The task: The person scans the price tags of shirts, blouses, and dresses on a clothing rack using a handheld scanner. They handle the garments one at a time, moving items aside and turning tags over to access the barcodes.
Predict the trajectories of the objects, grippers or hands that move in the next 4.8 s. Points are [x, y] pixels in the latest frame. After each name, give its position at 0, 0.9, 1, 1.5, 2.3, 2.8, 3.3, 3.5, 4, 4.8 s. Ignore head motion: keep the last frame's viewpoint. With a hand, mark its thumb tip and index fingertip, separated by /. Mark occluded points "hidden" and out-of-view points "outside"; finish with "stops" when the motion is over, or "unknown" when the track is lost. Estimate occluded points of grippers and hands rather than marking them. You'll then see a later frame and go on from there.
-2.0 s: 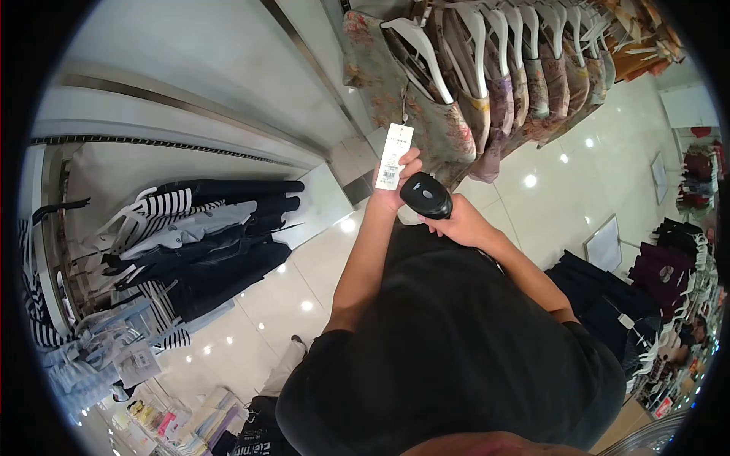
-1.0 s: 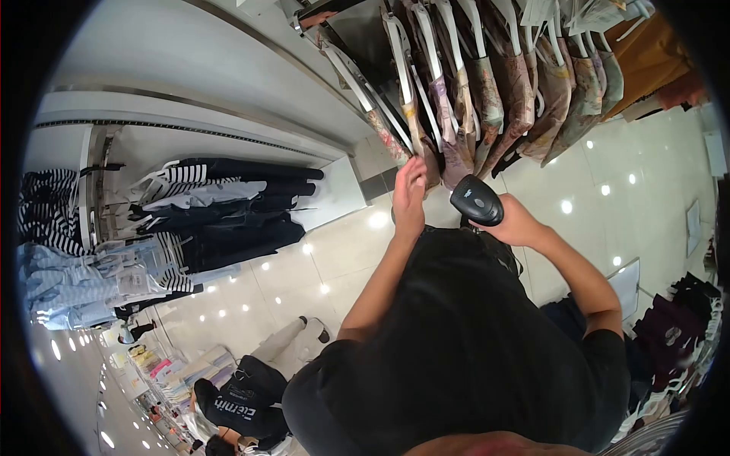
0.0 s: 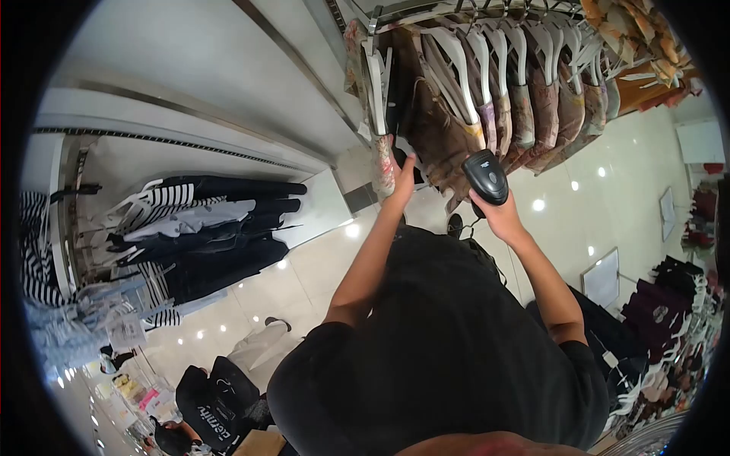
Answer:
black handheld barcode scanner: [486, 178] [511, 172] [510, 172] [525, 171] [524, 158] [520, 156] [531, 164] [532, 168] [538, 157] [573, 149]
olive floral top on white hanger: [386, 157] [368, 162] stops
brown and yellow floral top on hanger: [454, 137] [399, 137] [397, 131] [426, 144] [385, 139] [421, 149] stops
mauve floral top on hanger: [488, 121] [480, 137] [477, 135] [471, 148] [476, 140] [471, 132] [423, 112] [430, 114] [466, 136] [466, 136]
tan floral top on hanger: [503, 120] [503, 120] [503, 120] [503, 120] [503, 120] [503, 120] [499, 130] [501, 134] [484, 121] [481, 127]
sage green floral top on hanger: [521, 120] [521, 120] [521, 120] [521, 120] [521, 120] [521, 120] [521, 120] [521, 120] [517, 112] [535, 136]
left hand: [411, 154]/[388, 135] [420, 175]/[398, 145] [420, 172]/[395, 141] [463, 163]/[435, 137] [419, 155]/[386, 137] [490, 189]/[492, 161] [445, 162]/[428, 122] [454, 163]/[435, 119] [493, 178]/[486, 144] [499, 170]/[475, 135]
right hand: [470, 194]/[472, 180] [494, 183]/[496, 174] [495, 184]/[496, 174] [510, 185]/[509, 170] [510, 171]/[510, 161] [504, 167]/[503, 152] [513, 170]/[517, 160] [513, 175]/[518, 165] [523, 165]/[523, 155] [562, 156]/[557, 139]

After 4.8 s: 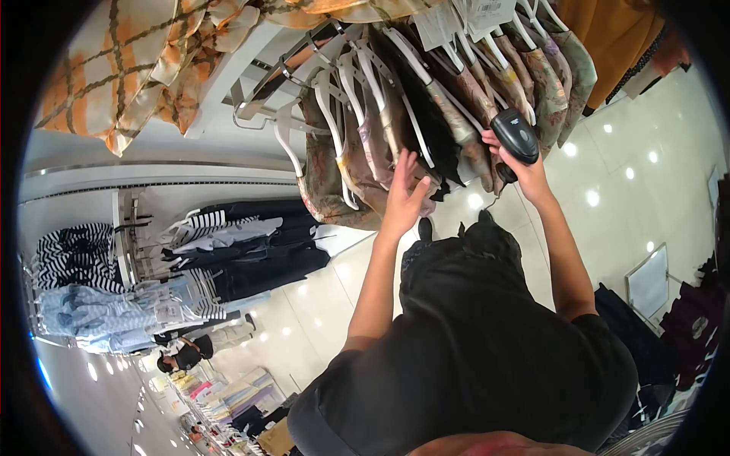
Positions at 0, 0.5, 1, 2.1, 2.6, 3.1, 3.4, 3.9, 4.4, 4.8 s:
black handheld barcode scanner: [516, 137] [515, 128] [536, 121] [516, 121] [513, 108] [514, 109] [516, 104] [546, 91] [553, 94] [571, 94]
sage green floral top on hanger: [462, 135] [427, 134] [401, 128] [416, 136] stops
dusty pink floral top on hanger: [479, 103] [480, 112] [490, 125] [449, 117] [422, 117] [410, 116] [417, 110] [463, 109] stops
brown and yellow floral top on hanger: [511, 89] [511, 89] [511, 89] [496, 82] [474, 89] [478, 93] [482, 95] [516, 82] [520, 71] [526, 75]
left hand: [428, 179]/[403, 149] [454, 164]/[428, 131] [428, 160]/[401, 135] [481, 161]/[466, 126] [442, 161]/[431, 128] [429, 156]/[411, 126] [450, 144]/[427, 116] [509, 119]/[480, 92] [523, 106]/[503, 87] [539, 101]/[535, 87]
right hand: [500, 149]/[493, 130] [504, 143]/[498, 122] [522, 134]/[514, 119] [500, 134]/[498, 117] [496, 118]/[500, 107] [499, 124]/[502, 110] [504, 121]/[499, 107] [535, 104]/[532, 91] [549, 111]/[543, 89] [565, 113]/[554, 97]

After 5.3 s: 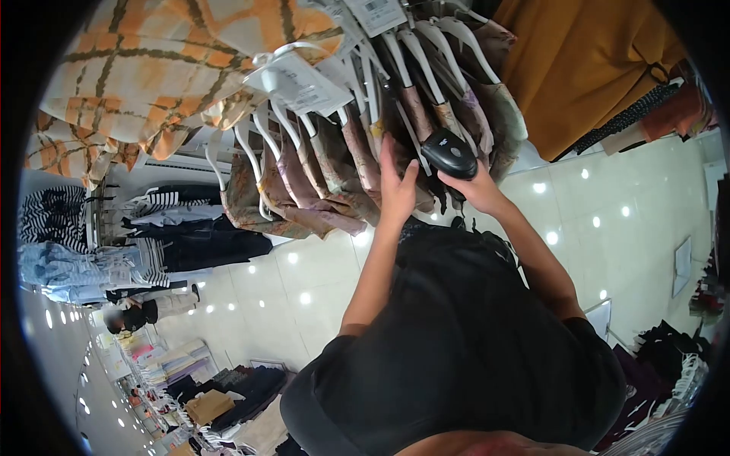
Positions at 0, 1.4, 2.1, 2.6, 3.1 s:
black handheld barcode scanner: [449, 155] [450, 150] [493, 136] [516, 127] [543, 122]
brown and yellow floral top on hanger: [379, 139] [358, 136] [398, 137] [407, 135] [407, 135]
olive floral top on white hanger: [449, 121] [449, 121] [475, 107] [482, 107] [449, 125]
mauve floral top on hanger: [477, 119] [477, 119] [477, 119] [490, 99] [482, 123]
left hand: [414, 163]/[384, 135] [400, 166]/[375, 124] [421, 156]/[405, 130] [423, 153]/[405, 136] [462, 154]/[446, 129]
right hand: [439, 177]/[435, 159] [425, 162]/[435, 148] [481, 155]/[477, 138] [507, 147]/[494, 134] [534, 132]/[525, 112]

